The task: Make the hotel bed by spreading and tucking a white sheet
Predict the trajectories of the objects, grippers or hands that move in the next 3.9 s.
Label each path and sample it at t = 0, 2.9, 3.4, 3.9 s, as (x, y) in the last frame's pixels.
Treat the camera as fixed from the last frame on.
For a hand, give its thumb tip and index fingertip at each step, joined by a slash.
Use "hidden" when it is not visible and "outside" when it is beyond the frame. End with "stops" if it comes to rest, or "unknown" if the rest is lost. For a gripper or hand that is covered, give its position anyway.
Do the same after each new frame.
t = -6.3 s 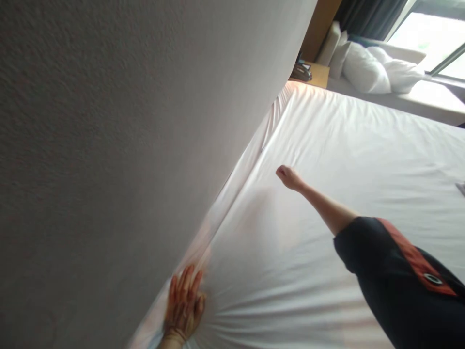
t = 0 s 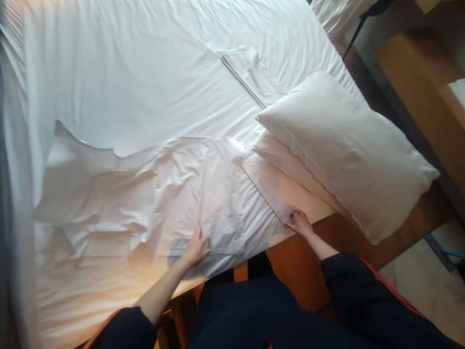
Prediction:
white pillow: (349, 150) (265, 250) (282, 232) (291, 207)
white pillowcase: (149, 199) (139, 220) (139, 220) (147, 224)
left hand: (215, 247)/(216, 237) (193, 316)/(198, 310) (213, 232)/(224, 242) (191, 226)/(195, 225)
right hand: (288, 219)/(290, 214) (243, 268)/(248, 266) (256, 235)/(250, 216) (298, 261)/(294, 260)

